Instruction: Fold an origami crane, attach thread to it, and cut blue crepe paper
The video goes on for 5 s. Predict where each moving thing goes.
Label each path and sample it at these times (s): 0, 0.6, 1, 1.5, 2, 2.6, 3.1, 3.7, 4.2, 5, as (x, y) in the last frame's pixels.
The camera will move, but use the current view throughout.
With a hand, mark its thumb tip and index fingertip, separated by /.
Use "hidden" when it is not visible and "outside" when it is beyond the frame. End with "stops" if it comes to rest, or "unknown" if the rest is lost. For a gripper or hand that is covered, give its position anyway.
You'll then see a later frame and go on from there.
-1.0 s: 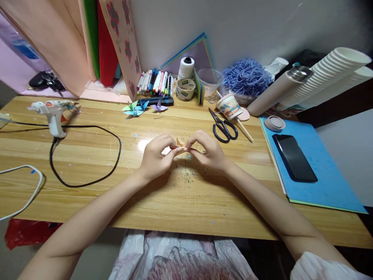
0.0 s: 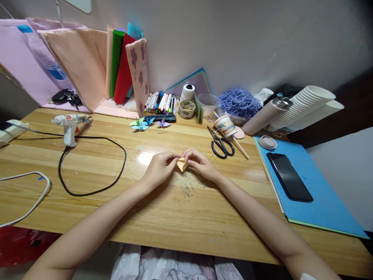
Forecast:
light orange origami paper: (182, 164) (182, 159) (181, 165) (182, 163) (184, 166) (184, 171) (185, 172) (184, 171) stops
left hand: (179, 159)/(184, 159) (180, 157)/(180, 161) (178, 161)/(178, 154) (177, 160)/(179, 160) (181, 162)/(183, 167) (184, 162)/(182, 168) (185, 162)/(184, 168) (182, 159)/(183, 165) (181, 158)/(181, 167) (180, 159)/(178, 163)
right hand: (187, 161)/(186, 162) (187, 161)/(182, 155) (188, 157)/(184, 155) (183, 162)/(182, 154) (183, 161)/(184, 160) (185, 164)/(187, 170) (184, 165)/(187, 172) (184, 166)/(180, 166) (184, 168)/(180, 167) (184, 167)/(179, 164)

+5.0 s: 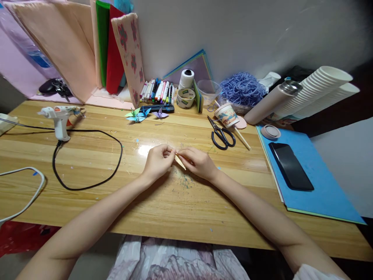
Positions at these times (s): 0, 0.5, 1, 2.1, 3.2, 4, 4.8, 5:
left hand: (178, 152)/(176, 156) (180, 151)/(178, 157) (180, 157)/(181, 159) (182, 159)/(178, 162) (182, 159)/(180, 162) (182, 160)/(181, 163) stops
right hand: (182, 159)/(176, 156) (184, 155)/(181, 151) (183, 156)/(181, 155) (187, 156)/(184, 157) (185, 157)/(183, 156) (186, 157)/(184, 158) stops

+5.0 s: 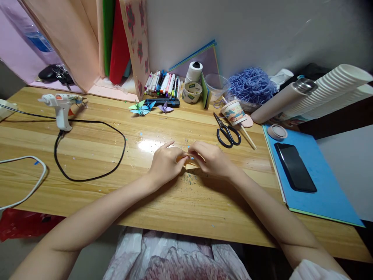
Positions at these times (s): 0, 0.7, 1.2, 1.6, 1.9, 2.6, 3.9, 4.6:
light orange origami paper: (189, 162) (192, 162) (195, 167) (196, 163) (196, 163) (190, 162) (187, 157) (186, 158)
left hand: (187, 157)/(188, 159) (189, 153)/(192, 159) (189, 159)/(192, 161) (189, 157)/(193, 158) (185, 158)/(188, 162) (187, 158)/(192, 163) (188, 152)/(187, 151) (188, 148)/(187, 155)
right hand: (191, 154)/(189, 157) (194, 152)/(193, 153) (193, 155)/(196, 156) (194, 155)/(195, 154) (193, 155)/(196, 153) (189, 152)/(194, 152) (192, 150)/(190, 152) (191, 158)/(185, 157)

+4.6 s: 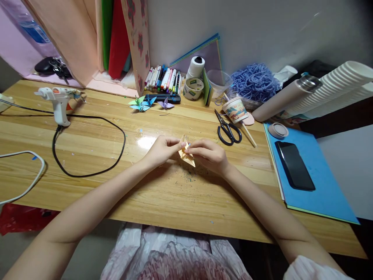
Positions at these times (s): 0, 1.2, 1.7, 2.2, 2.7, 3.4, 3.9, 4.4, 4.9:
light orange origami paper: (186, 155) (184, 156) (186, 158) (189, 155) (187, 157) (182, 159) (186, 145) (184, 147) (186, 151)
left hand: (189, 145)/(187, 152) (186, 140)/(187, 145) (189, 144)/(187, 155) (193, 147)/(190, 152) (188, 146)/(189, 147) (189, 142)/(181, 152) (188, 144)/(185, 136) (185, 142)/(184, 143) (188, 150)/(186, 145)
right hand: (192, 155)/(185, 154) (189, 155)/(187, 153) (186, 152)/(188, 151) (188, 148)/(191, 148) (186, 149)/(186, 148) (183, 154)/(187, 157) (187, 145)/(189, 148) (186, 148)/(186, 149) (188, 145)/(190, 153)

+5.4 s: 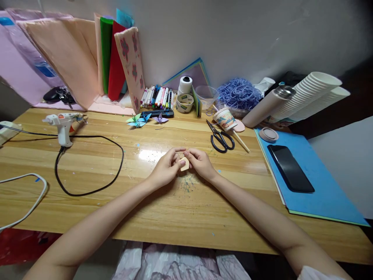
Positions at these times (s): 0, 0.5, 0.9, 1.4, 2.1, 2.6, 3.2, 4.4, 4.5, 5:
light orange origami paper: (184, 163) (179, 154) (178, 153) (180, 158) (177, 156) (181, 161) stops
left hand: (185, 161)/(186, 151) (184, 156)/(182, 158) (187, 158)/(187, 161) (182, 153)/(187, 165) (183, 155)/(186, 159) (190, 166)/(192, 168) (184, 157)/(185, 164) (186, 165)/(184, 169) (187, 165)/(183, 168) (188, 161)/(182, 169)
right hand: (184, 153)/(187, 162) (183, 154)/(183, 153) (185, 156)/(182, 145) (185, 166)/(178, 168) (183, 160)/(183, 152) (184, 163)/(186, 166) (185, 160)/(182, 155) (182, 161)/(185, 162) (182, 160)/(186, 162) (183, 159)/(183, 165)

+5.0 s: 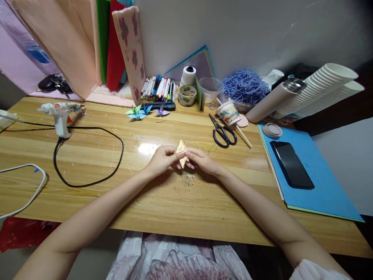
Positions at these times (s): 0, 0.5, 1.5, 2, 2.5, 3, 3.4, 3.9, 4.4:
light orange origami paper: (182, 153) (185, 146) (181, 154) stops
left hand: (189, 155)/(183, 163) (190, 155)/(190, 160) (179, 155)/(178, 156) (177, 155)/(176, 156) (176, 154)/(175, 157) (175, 154)/(173, 157) (178, 155)/(173, 155) (181, 156)/(180, 151) (182, 155)/(180, 158)
right hand: (184, 153)/(184, 159) (188, 148)/(188, 156) (184, 153)/(183, 154) (182, 160)/(184, 156) (183, 156)/(186, 157) (184, 155)/(183, 152) stops

